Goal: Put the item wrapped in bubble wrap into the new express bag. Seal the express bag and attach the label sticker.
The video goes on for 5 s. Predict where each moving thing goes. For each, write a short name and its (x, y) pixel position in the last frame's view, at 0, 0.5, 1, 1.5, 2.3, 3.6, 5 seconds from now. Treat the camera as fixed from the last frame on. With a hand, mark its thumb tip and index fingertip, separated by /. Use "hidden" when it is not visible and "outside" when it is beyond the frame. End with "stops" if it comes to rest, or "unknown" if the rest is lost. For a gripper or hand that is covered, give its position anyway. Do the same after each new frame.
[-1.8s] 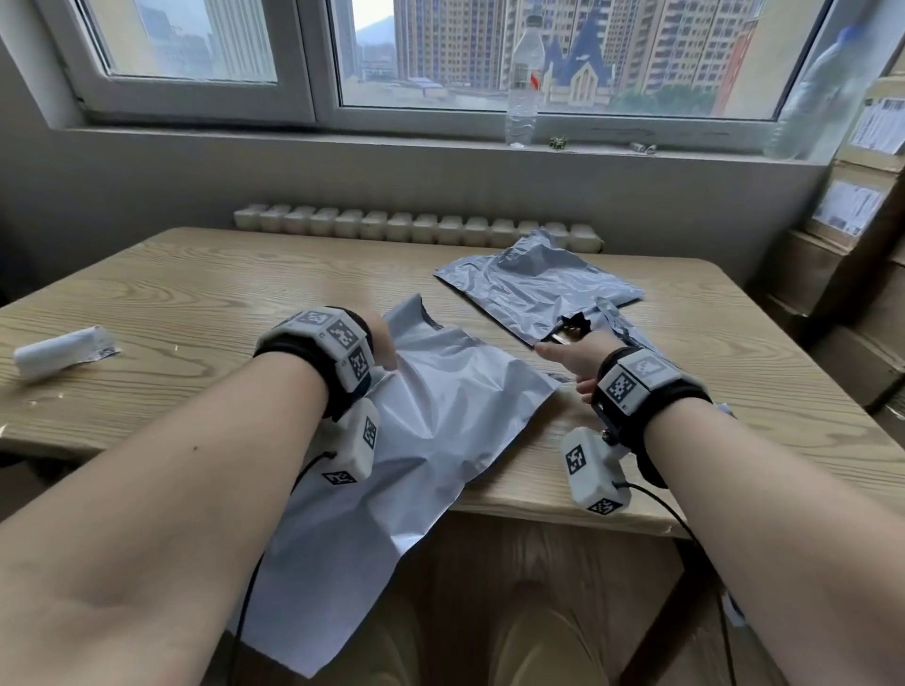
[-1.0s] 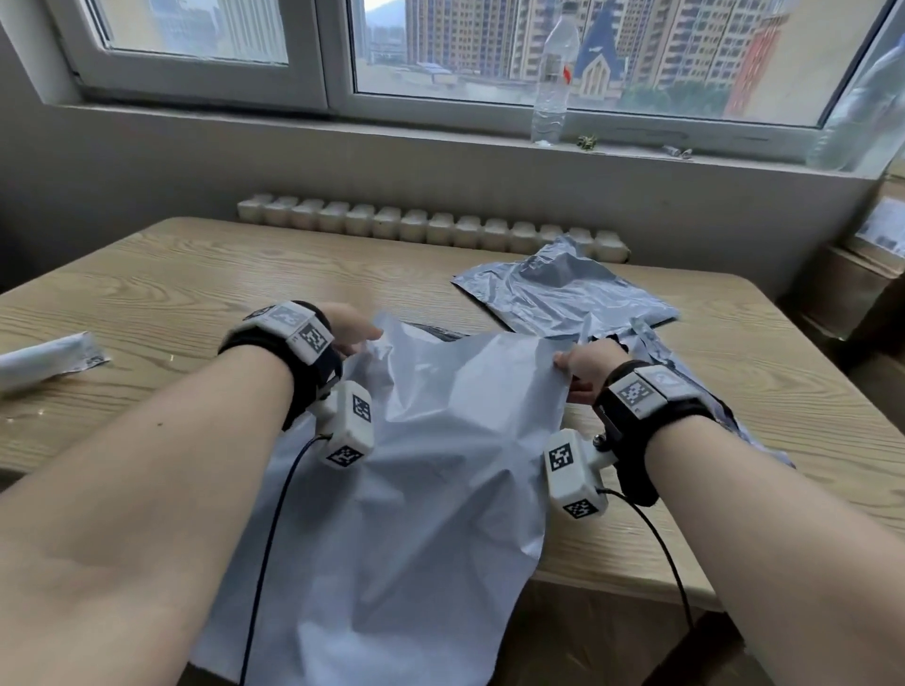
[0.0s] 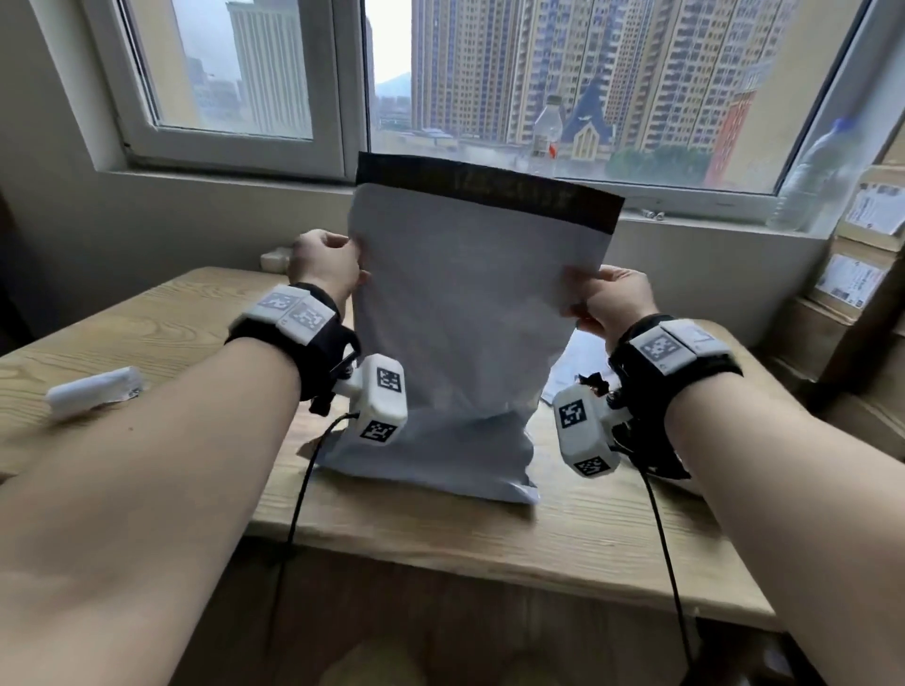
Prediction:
large gray express bag with adhesive flap: (452, 332) (451, 250) (460, 324) (492, 389) (472, 421) (442, 419) (438, 414)
left hand: (357, 240)/(355, 247) (293, 116)/(300, 129) (390, 218)/(372, 194) (529, 409)/(516, 401) (506, 397)/(512, 388) (646, 457)/(606, 462) (605, 422)/(603, 434)
right hand: (558, 268)/(567, 274) (578, 190)/(590, 215) (574, 289)/(583, 293) (607, 393)/(614, 392) (609, 420)/(619, 425) (637, 460)/(641, 450) (652, 460)/(646, 447)

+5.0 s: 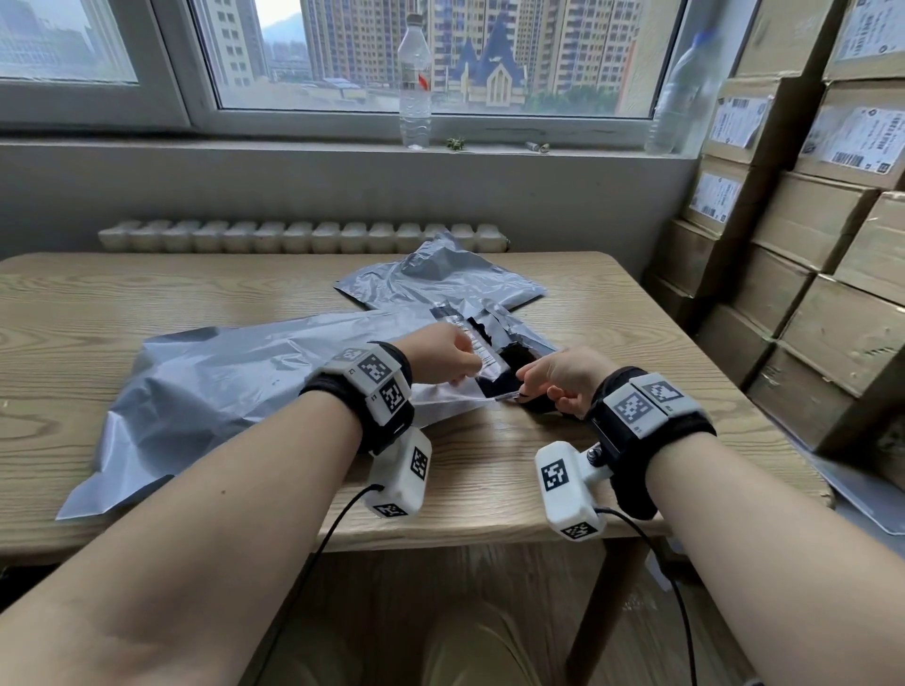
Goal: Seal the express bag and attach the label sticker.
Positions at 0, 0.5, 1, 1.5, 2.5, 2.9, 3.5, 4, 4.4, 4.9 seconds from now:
large gray express bag with adhesive flap: (290, 385) (288, 381) (277, 383) (279, 378) (273, 385) (290, 380) (271, 381) (237, 397) (246, 400) (247, 403)
left hand: (475, 365)/(472, 377) (478, 351)/(480, 363) (452, 319)/(452, 339) (461, 306)/(470, 316) (464, 315)/(457, 327) (409, 410)/(371, 364) (337, 462)/(328, 378) (413, 481)/(410, 489) (431, 457)/(399, 400) (439, 478)/(420, 387)
right hand: (525, 396)/(518, 383) (497, 375)/(512, 370) (512, 392)/(519, 389) (486, 369)/(506, 376) (510, 348)/(517, 352) (494, 389)/(485, 374) (458, 412)/(452, 401) (472, 405)/(463, 402) (445, 425)/(456, 415) (444, 407)/(457, 405)

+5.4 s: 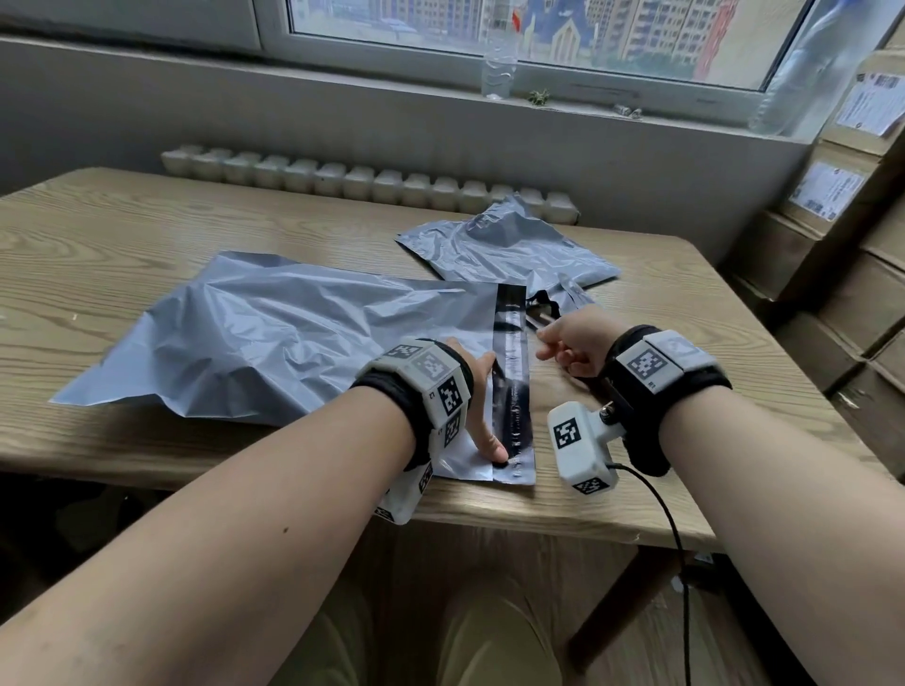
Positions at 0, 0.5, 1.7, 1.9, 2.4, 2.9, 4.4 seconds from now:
torn gray bag with black lining: (566, 304) (566, 304) (591, 335) (594, 314) (622, 303) (609, 343) (609, 343)
left hand: (504, 460)/(484, 362) (507, 460)/(490, 356) (503, 384)/(495, 313) (504, 384)/(495, 316) (507, 385)/(496, 321) (519, 359)/(511, 323) (474, 365)/(471, 378)
right hand: (540, 336)/(543, 343) (602, 285)/(586, 286) (545, 309)/(563, 316) (585, 284)/(595, 291) (630, 272)/(634, 275) (652, 296)/(644, 304) (518, 366)/(522, 374)

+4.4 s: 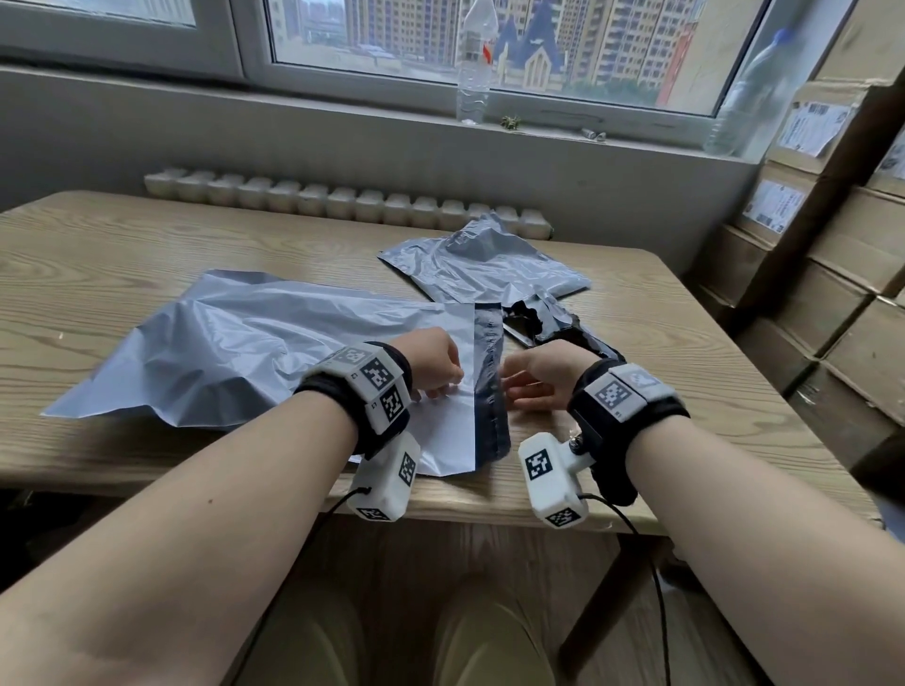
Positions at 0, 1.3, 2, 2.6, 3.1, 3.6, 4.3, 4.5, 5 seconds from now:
large gray express bag with adhesive flap: (290, 361) (275, 364) (275, 365) (278, 346) (273, 339) (269, 338) (267, 338) (299, 359) (286, 364)
left hand: (455, 372)/(453, 384) (450, 397)/(442, 398) (462, 452)/(440, 410) (443, 396)/(421, 351) (434, 396)/(427, 341) (433, 393)/(432, 327) (425, 377)/(411, 326) (346, 307)/(328, 287) (319, 376)/(290, 302)
right hand: (496, 372)/(500, 378) (468, 406)/(455, 378) (471, 408)/(454, 374) (478, 381)/(451, 359) (470, 356)/(449, 339) (464, 317)/(450, 305) (472, 353)/(460, 350) (467, 363)/(458, 361) (416, 410)/(413, 346)

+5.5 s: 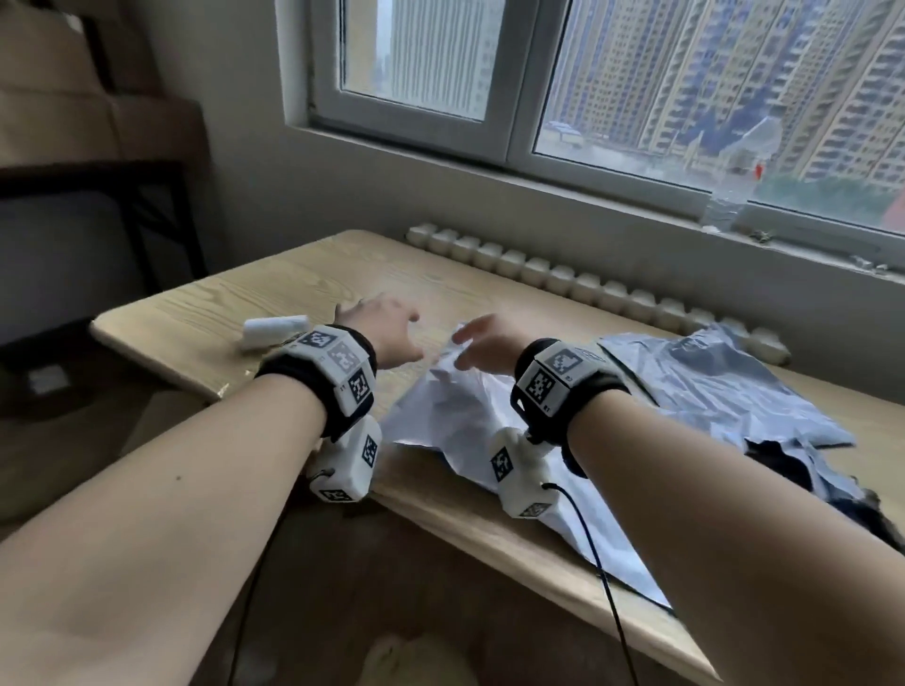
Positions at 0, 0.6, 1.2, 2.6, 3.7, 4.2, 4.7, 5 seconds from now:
white shipping label sticker: (274, 331) (310, 333) (330, 299) (595, 386) (611, 420) (595, 442) (584, 430) (561, 391)
left hand: (425, 347)/(416, 311) (302, 337)/(297, 308) (308, 275)/(312, 277) (559, 363)/(586, 373) (579, 383)/(602, 389) (572, 396)/(591, 403) (559, 383)/(578, 390) (539, 348)/(558, 351)
right hand: (457, 365)/(452, 345) (344, 345)/(334, 326) (356, 317)/(373, 311) (665, 395)/(676, 385) (672, 446)/(670, 424) (652, 475)/(644, 448) (637, 463)/(635, 437) (615, 428)/(614, 403)

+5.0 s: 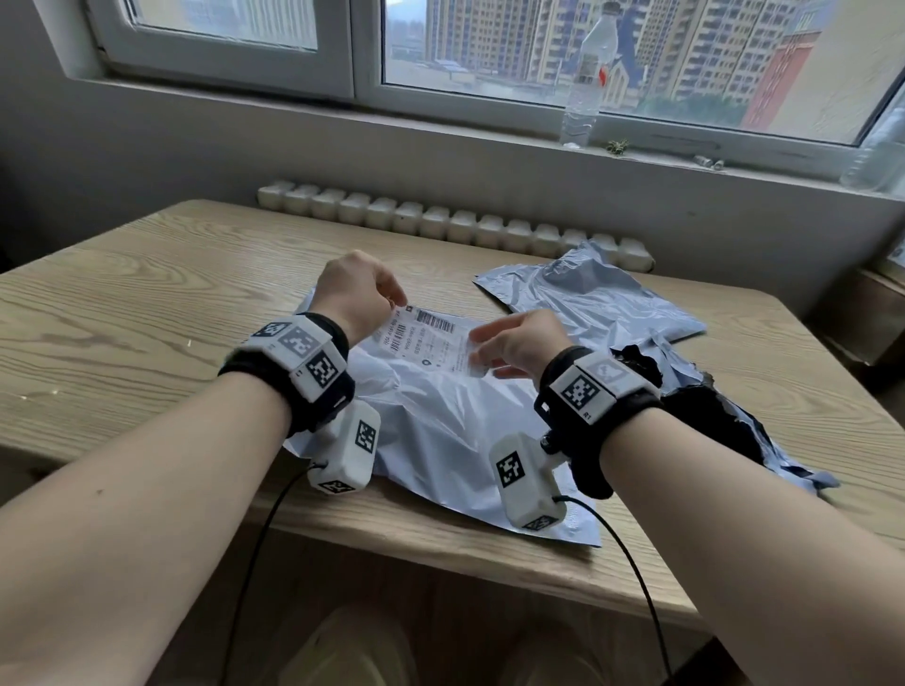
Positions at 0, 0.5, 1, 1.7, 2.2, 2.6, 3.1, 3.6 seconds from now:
white shipping label sticker: (428, 339) (368, 353) (368, 365) (370, 365) (358, 358) (333, 355) (370, 370) (358, 356)
left hand: (382, 298)/(404, 298) (323, 329)/(342, 323) (346, 338)/(351, 332) (345, 361)/(347, 326) (318, 355)/(319, 323) (321, 378)/(327, 334) (325, 377)/(329, 333) (347, 359)/(343, 335)
right hand: (472, 367)/(468, 341) (410, 376)/(408, 352) (406, 401)/(405, 380) (396, 416)/(399, 377) (395, 361)/(404, 331) (329, 369)/(344, 350) (415, 411)/(420, 372) (333, 368)/(344, 346)

